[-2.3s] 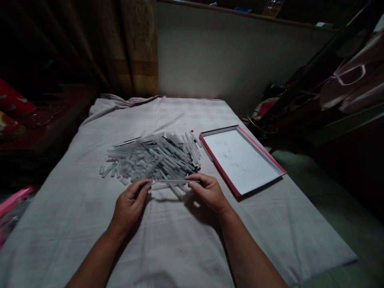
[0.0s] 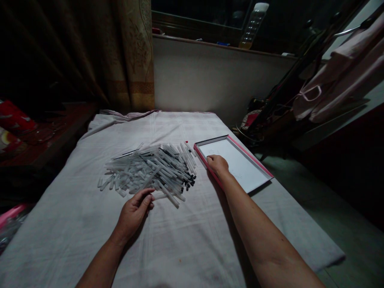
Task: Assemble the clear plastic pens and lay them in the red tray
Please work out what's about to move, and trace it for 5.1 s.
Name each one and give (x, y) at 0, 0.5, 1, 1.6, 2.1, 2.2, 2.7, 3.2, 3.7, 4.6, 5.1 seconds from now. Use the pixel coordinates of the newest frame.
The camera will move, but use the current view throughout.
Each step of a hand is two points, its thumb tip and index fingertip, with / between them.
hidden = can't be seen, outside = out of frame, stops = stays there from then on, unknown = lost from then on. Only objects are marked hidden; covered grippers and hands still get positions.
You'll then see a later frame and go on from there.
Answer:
clear plastic pen: hidden hidden (192, 159) (168, 196) (158, 195) (158, 195) (159, 196) (160, 196) (162, 196) (165, 196) (167, 196)
thin black ink refill: hidden hidden hidden hidden (185, 176) (185, 176) (200, 178) (186, 184) (174, 190) hidden hidden
left hand: (153, 195)/(154, 191) (154, 196)/(155, 192) (155, 197)/(156, 193) (158, 203)/(161, 193) (159, 203)/(160, 194) (158, 203)/(160, 193) (154, 201)/(158, 192) (156, 202)/(161, 193) (156, 202)/(160, 194) (159, 204)/(163, 195) (160, 205)/(164, 195)
right hand: (209, 158)/(205, 162) (196, 164)/(195, 164) (196, 162)/(196, 164) (177, 196)/(173, 194) (192, 183)/(191, 181) (193, 183)/(190, 181) (218, 169)/(218, 171) (207, 171)/(206, 173) (186, 190)/(180, 189) (184, 186)/(184, 187) (178, 194)/(178, 192)

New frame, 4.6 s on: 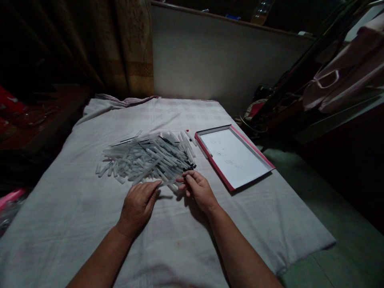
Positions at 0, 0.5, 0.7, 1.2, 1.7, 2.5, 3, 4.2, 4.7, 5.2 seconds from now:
left hand: (158, 192)/(162, 183) (159, 193)/(163, 183) (160, 193)/(163, 184) (161, 193)/(164, 186) (160, 193)/(164, 186) (160, 193)/(164, 186) (160, 193)/(163, 186) (131, 177)/(130, 174) (146, 187)/(146, 182) (147, 189)/(147, 184)
right hand: (184, 174)/(183, 176) (177, 182)/(177, 180) (177, 183)/(176, 181) (180, 182)/(181, 193) (179, 185)/(177, 186) (179, 187)/(178, 186) (179, 187)/(177, 186) (182, 180)/(181, 180) stops

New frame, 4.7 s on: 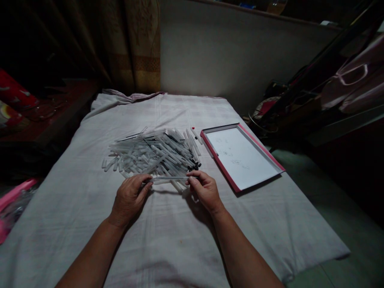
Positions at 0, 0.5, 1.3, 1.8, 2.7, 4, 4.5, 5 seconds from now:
clear plastic pen: (170, 178) (171, 180) (172, 187) (171, 187) (217, 141) (213, 145) stops
clear plastic pen: hidden hidden hidden hidden hidden (190, 162) (187, 173) (168, 179)
left hand: (150, 184)/(151, 179) (151, 185)/(152, 180) (161, 191)/(164, 187) (158, 190)/(162, 187) (155, 181)/(157, 173) (156, 182)/(158, 176) (154, 187)/(154, 173) (159, 189)/(162, 182)
right hand: (187, 177)/(186, 176) (188, 178)/(187, 177) (183, 188)/(179, 187) (181, 188)/(176, 187) (221, 142)/(220, 146) (196, 166)/(193, 167) (203, 166)/(201, 171) (181, 167)/(178, 169)

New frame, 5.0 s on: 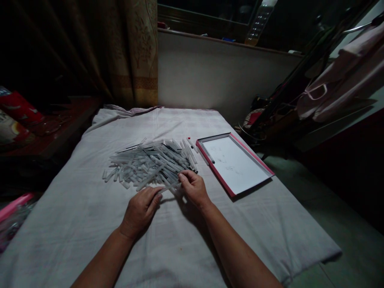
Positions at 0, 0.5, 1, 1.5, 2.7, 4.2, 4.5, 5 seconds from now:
clear plastic pen: (167, 187) (158, 186) (158, 185) (159, 185) (164, 187) (167, 189) stops
thin black ink refill: hidden (176, 164) (197, 165) (193, 171) (174, 182) hidden hidden hidden
left hand: (160, 196)/(162, 190) (154, 191)/(155, 186) (154, 191)/(155, 186) (155, 191)/(156, 186) (160, 195)/(162, 189) (160, 197)/(162, 191) (162, 197)/(163, 191) (163, 198)/(165, 192)
right hand: (180, 175)/(177, 177) (183, 169)/(181, 170) (210, 163)/(208, 164) (207, 166)/(206, 168) (182, 183)/(176, 181) (187, 187)/(186, 183) (180, 189)/(181, 186) (184, 191)/(177, 191)

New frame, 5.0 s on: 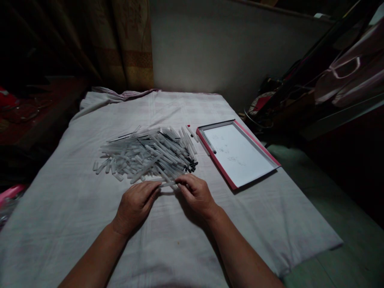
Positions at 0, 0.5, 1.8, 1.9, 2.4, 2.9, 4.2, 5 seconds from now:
left hand: (158, 191)/(161, 185) (158, 192)/(161, 185) (159, 193)/(162, 186) (159, 193)/(162, 185) (159, 193)/(162, 186) (160, 192)/(163, 185) (160, 194)/(163, 187) (122, 177)/(113, 181)
right hand: (181, 185)/(174, 184) (179, 185)/(173, 182) (179, 186)/(178, 188) (180, 187)/(177, 184) (180, 185)/(178, 187) (180, 187)/(177, 183) (174, 189)/(171, 180) (181, 185)/(177, 183)

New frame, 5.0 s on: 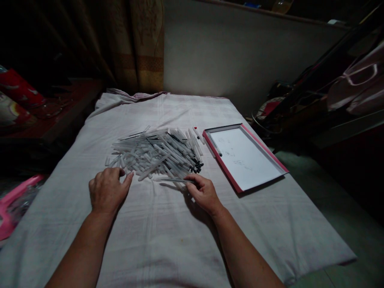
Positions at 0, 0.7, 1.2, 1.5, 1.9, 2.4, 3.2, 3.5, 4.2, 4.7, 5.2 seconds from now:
clear plastic pen: (170, 180) (171, 179) (171, 180) (172, 182) (171, 186) (171, 178) (216, 142) (217, 142) stops
clear plastic pen barrel: hidden hidden hidden hidden hidden hidden hidden hidden (180, 172) (179, 174) (176, 183)
left hand: (131, 173)/(123, 176) (151, 183)/(155, 177) (150, 183)/(155, 178) (156, 186)/(159, 181) (158, 188)/(161, 186) (155, 181)/(157, 174) (154, 178)/(155, 173) (154, 178)/(155, 173) (154, 179)/(156, 173) (155, 180)/(157, 175) (160, 190)/(165, 180)
right hand: (187, 184)/(183, 182) (189, 183)/(184, 180) (188, 183)/(183, 181) (185, 185)/(180, 183) (184, 188)/(179, 192) (188, 180)/(184, 183) (220, 146)/(217, 145) (221, 145)/(218, 143) (190, 172)/(187, 172) (187, 181)/(187, 181) (190, 182)/(189, 183)

